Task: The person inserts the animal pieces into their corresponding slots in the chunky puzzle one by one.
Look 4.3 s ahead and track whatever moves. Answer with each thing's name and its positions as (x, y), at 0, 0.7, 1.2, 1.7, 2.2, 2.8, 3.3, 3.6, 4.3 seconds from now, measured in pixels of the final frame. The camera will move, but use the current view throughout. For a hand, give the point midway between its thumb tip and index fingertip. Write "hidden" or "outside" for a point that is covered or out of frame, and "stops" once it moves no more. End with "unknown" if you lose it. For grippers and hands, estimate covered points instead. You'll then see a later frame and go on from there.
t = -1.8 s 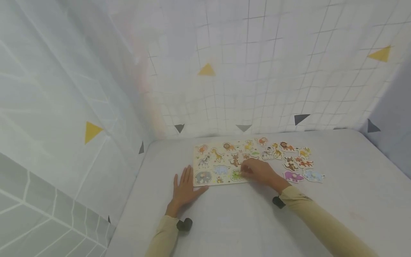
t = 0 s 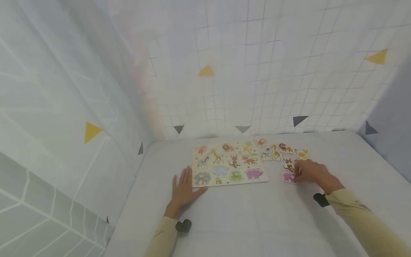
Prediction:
purple hippo puzzle piece: (291, 178) (288, 176) (272, 170) (262, 170) (253, 173) stops
right hand: (300, 179) (295, 178) (277, 172) (267, 171) (259, 173) (258, 174) (260, 168) (276, 163) (306, 170)

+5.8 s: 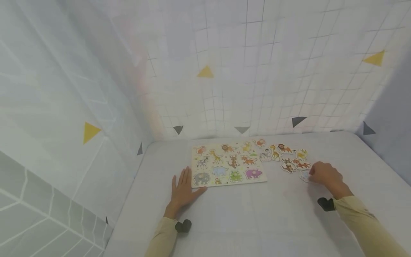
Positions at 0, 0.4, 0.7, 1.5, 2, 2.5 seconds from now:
light blue rhino puzzle piece: hidden (302, 174) (298, 173) (272, 164) (256, 164) (240, 164)

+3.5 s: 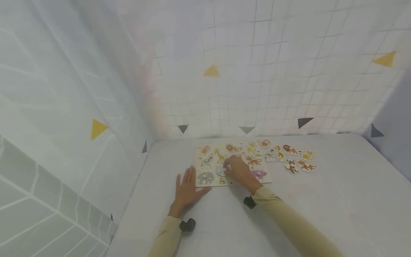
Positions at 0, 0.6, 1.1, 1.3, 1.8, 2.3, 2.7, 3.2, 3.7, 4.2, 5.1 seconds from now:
brown monkey puzzle piece: (292, 166) (292, 166) (292, 166) (292, 166) (292, 166) (292, 166) (292, 166) (292, 166) (292, 166) (291, 165) (279, 164)

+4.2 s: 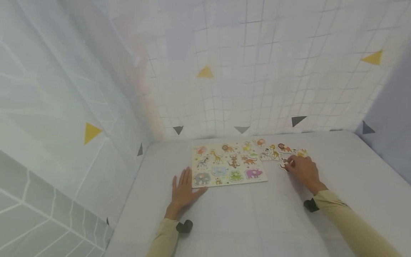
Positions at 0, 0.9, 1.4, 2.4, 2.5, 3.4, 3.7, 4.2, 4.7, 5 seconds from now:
brown monkey puzzle piece: (286, 163) (274, 162) (257, 160) (235, 161) stops
right hand: (292, 165) (280, 162) (261, 161) (240, 160) (240, 160) (238, 160) (239, 160) (247, 155) (267, 154) (280, 152)

